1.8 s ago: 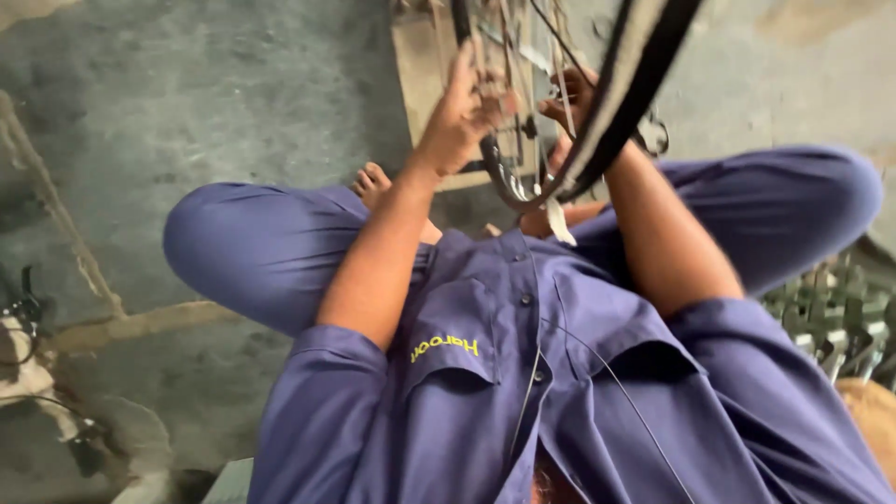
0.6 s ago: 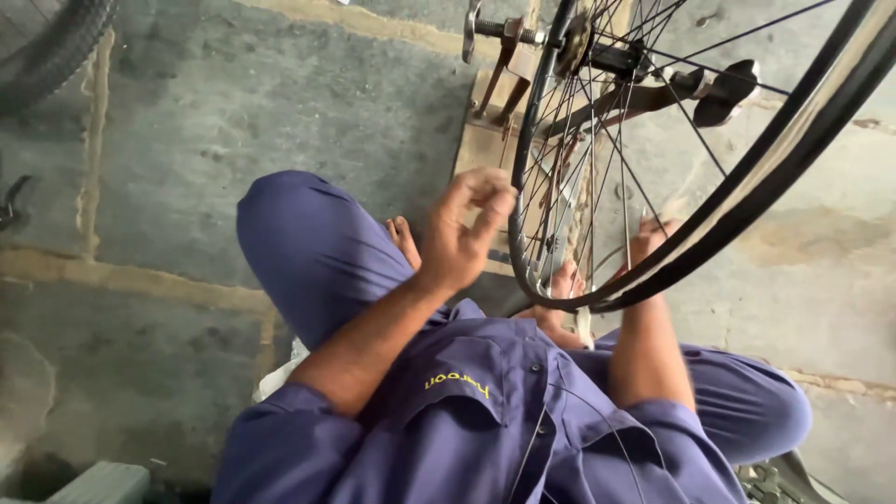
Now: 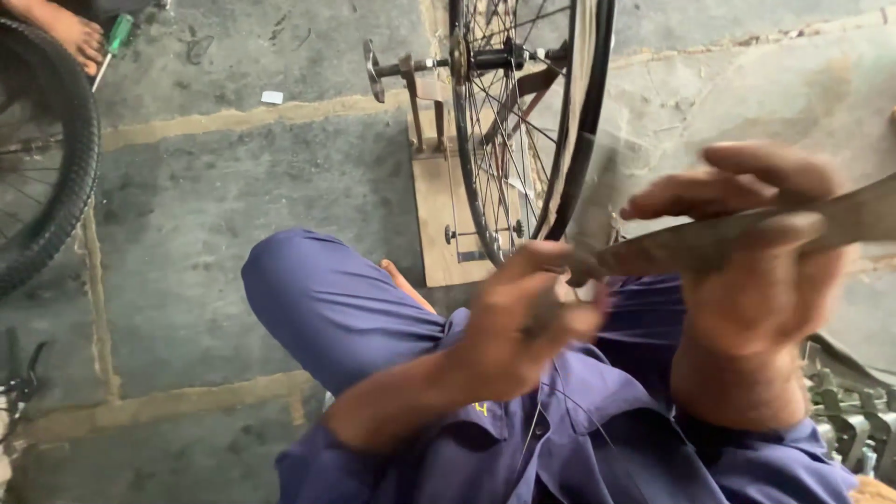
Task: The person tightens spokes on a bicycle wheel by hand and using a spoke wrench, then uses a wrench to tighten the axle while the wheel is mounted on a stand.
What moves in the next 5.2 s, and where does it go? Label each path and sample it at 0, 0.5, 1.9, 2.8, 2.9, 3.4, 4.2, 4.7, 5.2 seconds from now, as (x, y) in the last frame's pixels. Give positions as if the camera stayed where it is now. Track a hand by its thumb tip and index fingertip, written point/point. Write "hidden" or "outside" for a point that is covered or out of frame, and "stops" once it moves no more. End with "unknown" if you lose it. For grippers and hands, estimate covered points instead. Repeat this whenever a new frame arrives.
black spoked bicycle wheel: (529, 84) (529, 84) (529, 84) (529, 84) (529, 84) (529, 84) (529, 84) (529, 84) (518, 164)
large flat double-ended spanner: (728, 235) (659, 189) (666, 163) (519, 182) (519, 183) (533, 187) (659, 133) (725, 222) hidden
slim silver spanner: (549, 305) (434, 125) (428, 140) (422, 150) (422, 149) (426, 150) (422, 148) hidden hidden
left hand: (589, 316)/(592, 298) (462, 174)/(457, 147) (454, 163)/(418, 105) (446, 167)/(422, 103) (446, 169)/(422, 105) (450, 174)/(425, 102) (447, 162)/(443, 140) (644, 298)/(637, 151) (496, 267)/(486, 229)
right hand: (780, 225)/(728, 172) (664, 155)/(639, 162) (651, 126)/(627, 115) (514, 150)/(524, 125) (513, 146)/(523, 122) (523, 113)/(523, 109) (643, 77)/(633, 65) (683, 159)/(664, 162) (602, 133)/(599, 134)

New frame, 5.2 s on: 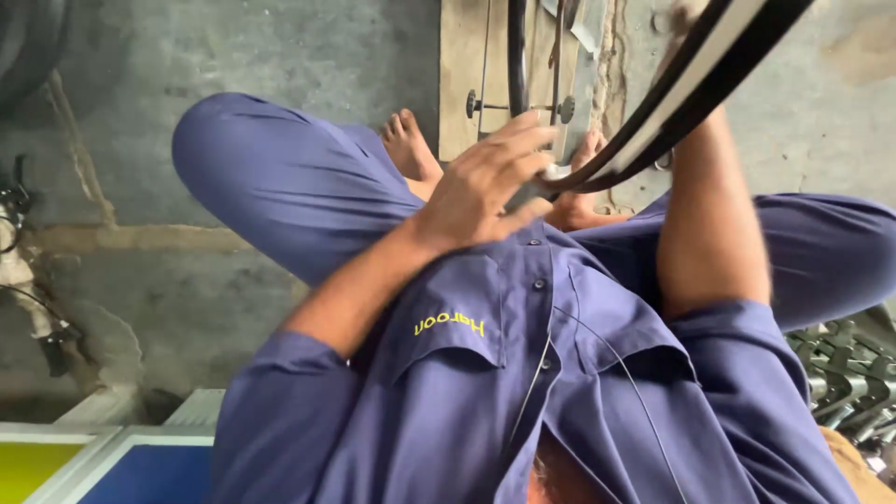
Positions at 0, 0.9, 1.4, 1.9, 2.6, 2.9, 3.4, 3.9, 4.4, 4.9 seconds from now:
round metal spoke wrench: hidden hidden hidden hidden (541, 112) (539, 116) (540, 115) (584, 97) (575, 98) (542, 112)
left hand: (548, 202)/(550, 152) (512, 185)/(512, 152) (526, 196)/(518, 162) (517, 47)/(512, 37) (558, 63)/(559, 53) stops
right hand: (728, 3)/(722, 4) (571, 61)/(561, 68) (534, 133)/(526, 107) (605, 78)/(601, 69) (546, 104)/(542, 95) (543, 101)/(539, 98) (542, 117)/(544, 96) (576, 96)/(568, 76) (569, 97)/(571, 80) (545, 103)/(546, 91)

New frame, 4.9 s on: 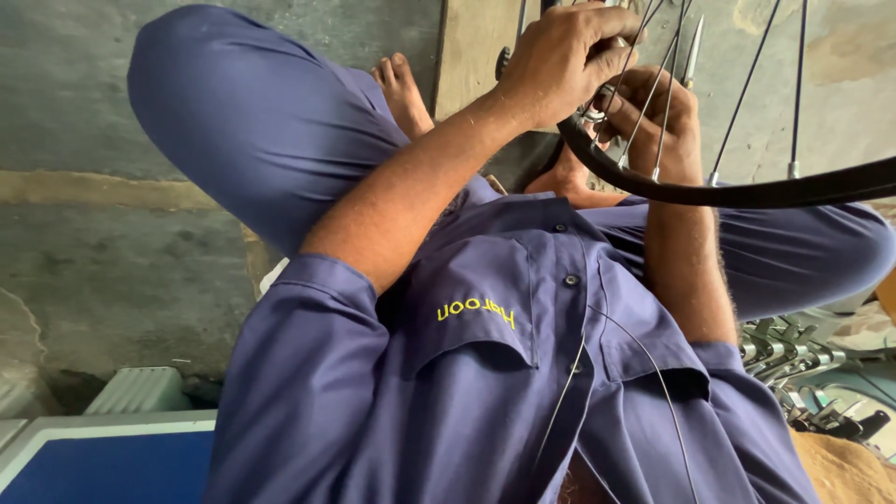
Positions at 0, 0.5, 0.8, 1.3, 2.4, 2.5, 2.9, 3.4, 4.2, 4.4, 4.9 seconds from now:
black spoked bicycle wheel: (721, 81) (723, 80) (728, 76) (735, 62) (713, 77) (710, 78) (712, 80) (733, 60) (741, 48) (697, 68) (736, 88)
round metal spoke wrench: (599, 104) (596, 98) (600, 105) (608, 117) (592, 97) (592, 93) (597, 105) (604, 122) (574, 100) (567, 95) (553, 85)
left hand: (633, 50)/(633, 34) (598, 106)/(586, 79) (612, 122)/(617, 67) (642, 128)/(631, 89) (611, 52)/(595, 47) (611, 50)/(596, 45) (611, 117)/(589, 88) (612, 127)/(620, 117) (632, 139)/(616, 121) (596, 109)/(586, 80) (635, 205)/(634, 163)
right hand: (607, 95)/(607, 81) (594, 143)/(630, 110) (583, 167)/(601, 152) (599, 174)/(610, 159) (597, 102)/(597, 68) (595, 101)/(593, 69) (604, 127)/(613, 100) (613, 176)/(628, 160) (619, 207)/(625, 172) (606, 146)/(614, 114) (571, 95)/(572, 64)

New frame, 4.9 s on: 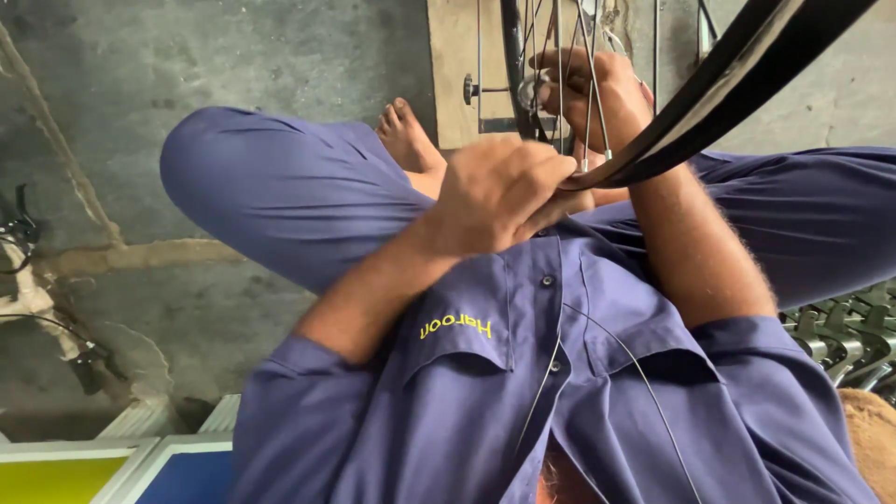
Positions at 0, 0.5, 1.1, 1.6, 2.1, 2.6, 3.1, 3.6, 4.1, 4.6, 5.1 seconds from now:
black spoked bicycle wheel: (651, 70) (667, 65) (659, 73) (654, 73) (657, 74) (659, 73) (662, 73) (675, 38) (677, 27) (675, 27) (664, 36)
round metal spoke wrench: (532, 92) (550, 86) (570, 79) (568, 87) (574, 80) (567, 87) (569, 76) (570, 61) (544, 72) (543, 87) (542, 104)
left hand: (587, 201)/(566, 163) (622, 206)/(595, 162) (525, 172)/(528, 140) (523, 170)/(527, 140) (523, 171)/(528, 138) (526, 171)/(529, 138) (547, 195)/(539, 152) (547, 22)/outside (562, 31)/(543, 13) (567, 25)/(537, 28) (576, 37)/(545, 51)
right hand: (552, 97)/(548, 68) (612, 40)/(616, 19) (571, 73)/(562, 77) (569, 87)/(569, 93) (570, 75)/(560, 89) (576, 90)/(574, 84) (602, 47)/(571, 79) (581, 69)/(581, 36) (548, 68)/(550, 54) (534, 75)/(544, 58) (569, 105)/(554, 76)

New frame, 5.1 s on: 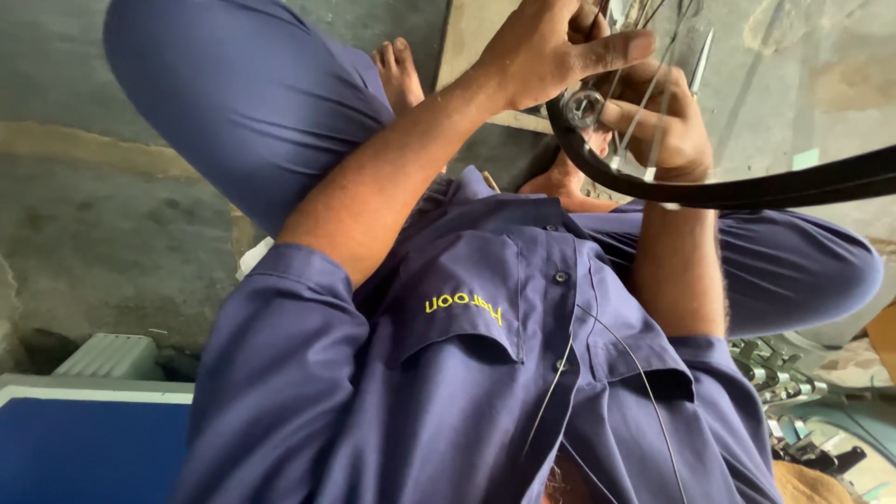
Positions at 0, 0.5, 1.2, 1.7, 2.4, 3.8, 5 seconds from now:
black spoked bicycle wheel: (721, 81) (727, 83) (724, 77) (722, 76) (730, 73) (736, 84) (825, 116)
round metal spoke wrench: (582, 108) (573, 99) (577, 72) (576, 71) hidden hidden hidden
left hand: (648, 51)/(593, 55) (647, 43)/(610, 43) (599, 16)/(595, 12) (604, 42)/(594, 45) (604, 60)/(593, 21) (616, 42)/(619, 9) (728, 177)/(725, 135)
right hand: (616, 118)/(599, 83) (565, 117)/(584, 85) (587, 70)/(587, 47) (576, 97)/(590, 66) (561, 121)/(583, 119) (569, 47)/(582, 7) (641, 31)/(626, 25)

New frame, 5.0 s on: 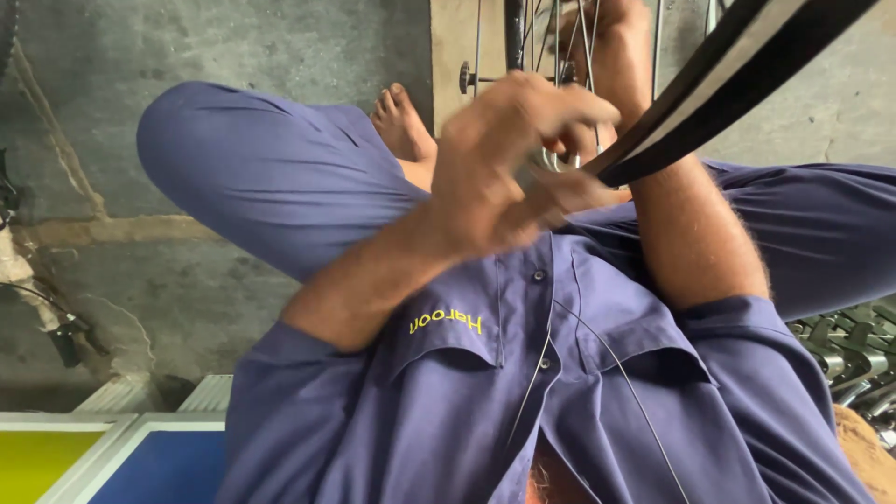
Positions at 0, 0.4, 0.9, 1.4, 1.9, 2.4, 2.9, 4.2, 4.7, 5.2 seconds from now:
black spoked bicycle wheel: (658, 67) (644, 66) (643, 52) (660, 27) (657, 36) (642, 32) (659, 24) (650, 5) outside (654, 5)
round metal spoke wrench: hidden (592, 18) (568, 36) (532, 66) (524, 77) (522, 78) (519, 79) hidden (546, 94) (539, 108)
left hand: (583, 150)/(578, 109) (514, 163)/(518, 128) (529, 181)/(524, 146) (553, 16)/outside (546, 23)/outside (539, 19)/(519, 4) outside (542, 113)/(548, 79) (577, 89)/(548, 66) (544, 70)/(526, 66)
right hand: (580, 9)/(564, 8) (600, 22)/(601, 9) (574, 33)/(574, 15) (544, 64)/(535, 42) (527, 76)/(522, 46) (507, 86)/(514, 47) (522, 87)/(519, 59) (543, 153)/(556, 136) (537, 148)/(541, 134) (557, 106)/(550, 71)

